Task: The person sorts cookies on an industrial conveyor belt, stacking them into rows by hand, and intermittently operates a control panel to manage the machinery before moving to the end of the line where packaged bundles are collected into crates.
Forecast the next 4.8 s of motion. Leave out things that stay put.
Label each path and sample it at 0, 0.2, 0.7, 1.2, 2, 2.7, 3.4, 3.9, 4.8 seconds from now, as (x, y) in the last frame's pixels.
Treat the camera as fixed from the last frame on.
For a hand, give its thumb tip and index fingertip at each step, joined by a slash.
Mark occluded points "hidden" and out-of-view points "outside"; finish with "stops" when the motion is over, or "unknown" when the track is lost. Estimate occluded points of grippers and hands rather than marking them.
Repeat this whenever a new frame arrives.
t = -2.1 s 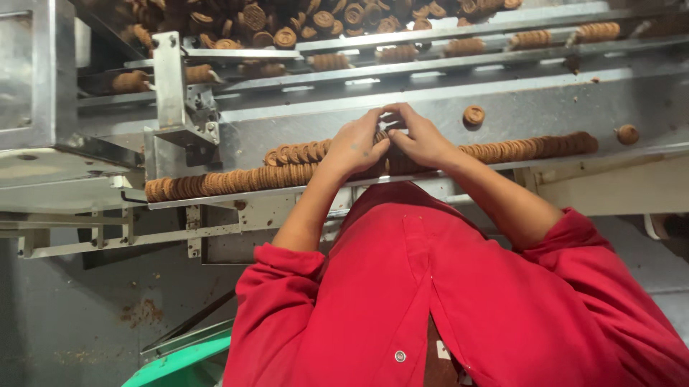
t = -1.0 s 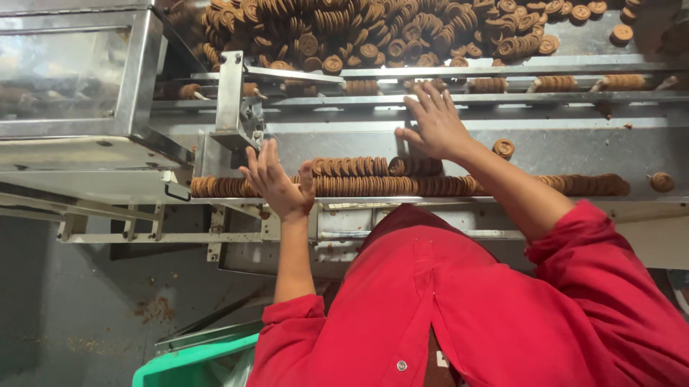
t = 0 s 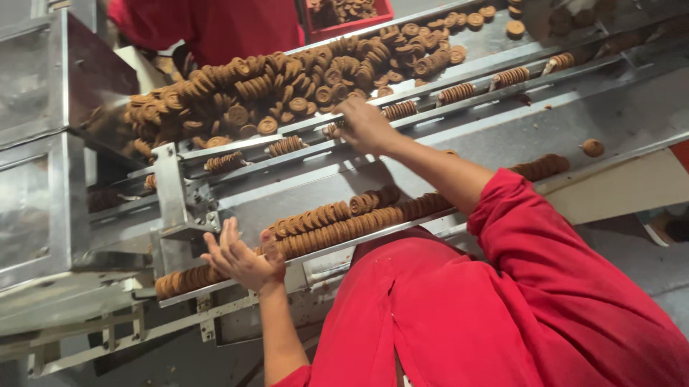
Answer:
short row of brown cookies: (328, 214) (328, 214) (328, 214) (328, 214) (328, 224) (335, 219) (344, 215) (356, 204) (305, 219)
left hand: (266, 230)/(232, 219) (265, 230)/(235, 220) (277, 228)/(252, 222) (380, 185)/(394, 163) (400, 201)/(401, 186) (405, 199)/(398, 182) (297, 211)/(284, 196) (338, 201)/(323, 192) (302, 224)/(289, 212)
right hand: (337, 135)/(337, 118) (401, 84)/(411, 56) (420, 78)/(427, 59) (406, 222)/(391, 189) (478, 158)/(468, 147) (446, 169)/(452, 156) (401, 205)/(393, 185) (407, 197)/(399, 176) (349, 217)/(339, 198)

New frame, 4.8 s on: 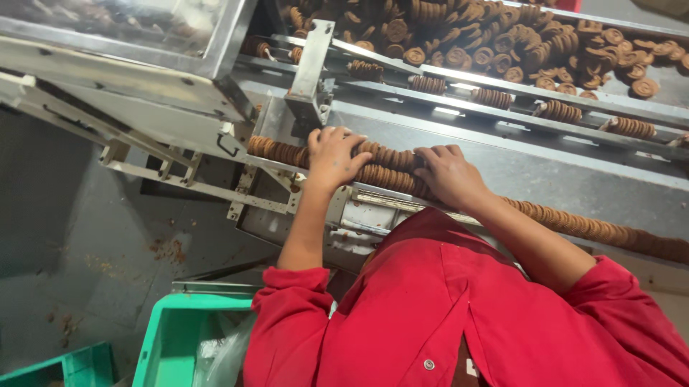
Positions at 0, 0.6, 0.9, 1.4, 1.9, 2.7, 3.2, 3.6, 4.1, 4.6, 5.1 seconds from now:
short row of brown cookies: (377, 154) (386, 156) (378, 161) (377, 162) (363, 161) (361, 159) (357, 154) (353, 152) (341, 148) (326, 139) (346, 149)
small stack of cookies: hidden hidden hidden (422, 172) (419, 170) (423, 170) (434, 154) (479, 88) hidden hidden hidden
left hand: (368, 158)/(362, 141) (387, 158)/(383, 148) (411, 172)/(407, 142) (401, 179)/(404, 151) (409, 177)/(408, 160) (414, 158)/(406, 157) (414, 165)/(405, 160) (409, 163)/(403, 155) (391, 152)/(391, 146) (369, 149)/(366, 145) (378, 154)/(373, 145)
right hand: (418, 173)/(417, 150) (437, 180)/(432, 152) (443, 178)/(439, 156) (441, 180)/(435, 161) (418, 182)/(418, 161) (417, 180)/(421, 156) (430, 156)/(428, 144) (476, 87)/(479, 70) (392, 153)/(391, 137) (394, 147)/(392, 134) (505, 102)/(521, 83)

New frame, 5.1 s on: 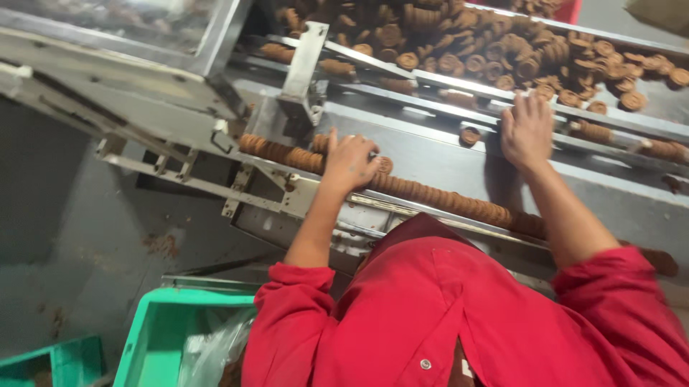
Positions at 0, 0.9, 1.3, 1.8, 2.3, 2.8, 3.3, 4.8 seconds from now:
short row of brown cookies: (347, 153) (339, 137) (344, 161) stops
handful of brown cookies: hidden (650, 242) (650, 242) (651, 256) (615, 253) outside (425, 168) (335, 165)
left hand: (379, 158)/(374, 149) (367, 150)/(370, 151) (467, 184)/(473, 169) (596, 245)/(595, 220) (578, 248)/(574, 230) (564, 228)/(574, 206) (425, 171)/(419, 150) (346, 168)/(336, 156)
right hand: (506, 110)/(522, 93) (554, 224)/(566, 211) (683, 250)/outside (641, 243)/(636, 236) (584, 257)/(588, 238) (639, 241)/(645, 229) (453, 149)/(430, 124) (447, 169)/(438, 152)

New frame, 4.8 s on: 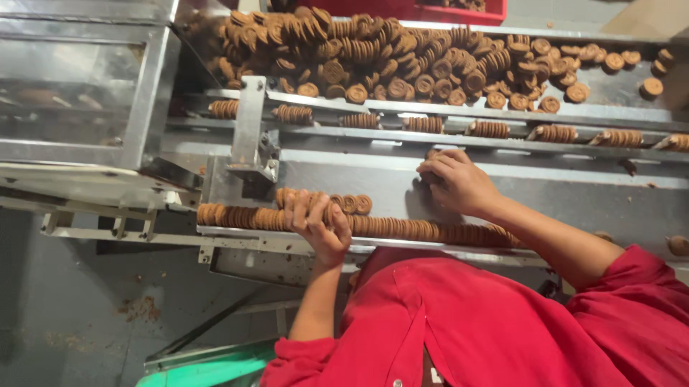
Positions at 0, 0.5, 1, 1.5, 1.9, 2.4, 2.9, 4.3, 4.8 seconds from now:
handful of brown cookies: (326, 213) (387, 233) (385, 229) (377, 228) (364, 224) (359, 225) (363, 223) stops
left hand: (334, 206)/(322, 197) (383, 221)/(374, 208) (380, 210)/(371, 198) (371, 206)/(365, 197) (368, 202)/(360, 198) (366, 209)/(360, 198) (365, 208)/(360, 199) (371, 206)/(368, 197) (370, 208)/(367, 198)
right hand: (432, 183)/(420, 169) (444, 184)/(433, 171) (517, 176)/(513, 160) (499, 182)/(498, 164) (351, 109)/(350, 98) (357, 95)/(359, 85) (386, 127)/(409, 89) (353, 55)/(372, 29) (358, 58)/(372, 44)

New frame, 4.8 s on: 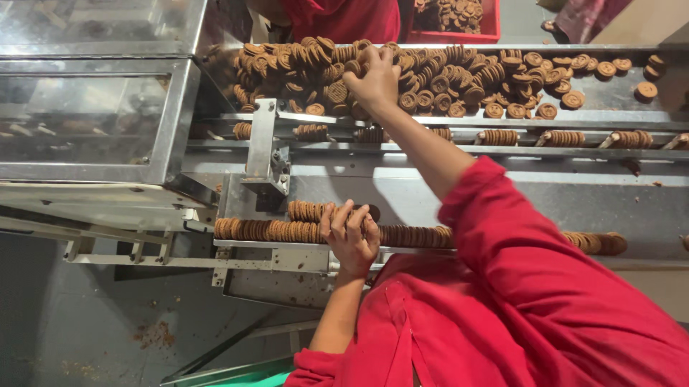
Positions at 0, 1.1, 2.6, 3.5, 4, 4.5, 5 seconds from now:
handful of brown cookies: (360, 226) (369, 229) (459, 219) hidden hidden hidden hidden
small stack of cookies: hidden hidden hidden hidden (611, 256) (489, 247) (448, 256)
left hand: (367, 216)/(364, 207) (370, 220)/(366, 211) (467, 218)/(473, 203) (592, 230)/(608, 216) (598, 246)/(601, 241) (494, 242)/(503, 219) (451, 249)/(452, 233)
right hand: (349, 78)/(361, 64) (498, 194)/(502, 178) outside (664, 239)/(651, 232) (624, 253)/(620, 248) (587, 248)/(601, 223) (553, 148)/(555, 140)

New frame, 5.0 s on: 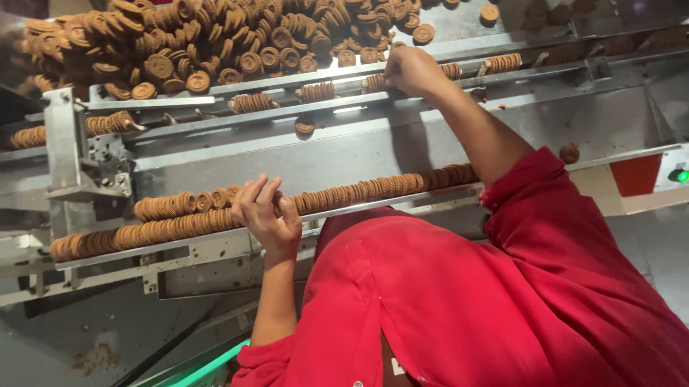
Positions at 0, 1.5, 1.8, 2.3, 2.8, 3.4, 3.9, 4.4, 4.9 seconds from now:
dark round cookie: (305, 127) (305, 127) (305, 127) (305, 127) (305, 127) (305, 127) (319, 144) (334, 161) (342, 163)
small stack of cookies: (280, 204) (354, 150) (366, 67) hidden hidden hidden hidden hidden hidden
left hand: (283, 197)/(278, 181) (332, 143)/(331, 111) (321, 163)/(298, 141) (324, 177)/(324, 163) (438, 155)/(435, 136) (433, 173)/(424, 163) (329, 126)/(319, 113) (336, 164)/(337, 153) (334, 159)/(341, 146)
right hand: (390, 80)/(390, 72) (356, 152)/(346, 124) (356, 70)/(356, 60) (436, 52)/(449, 23) (491, 143)/(489, 141) (441, 181)/(442, 161) (449, 179)/(450, 158) (453, 179)/(452, 160) (405, 154)/(409, 129)

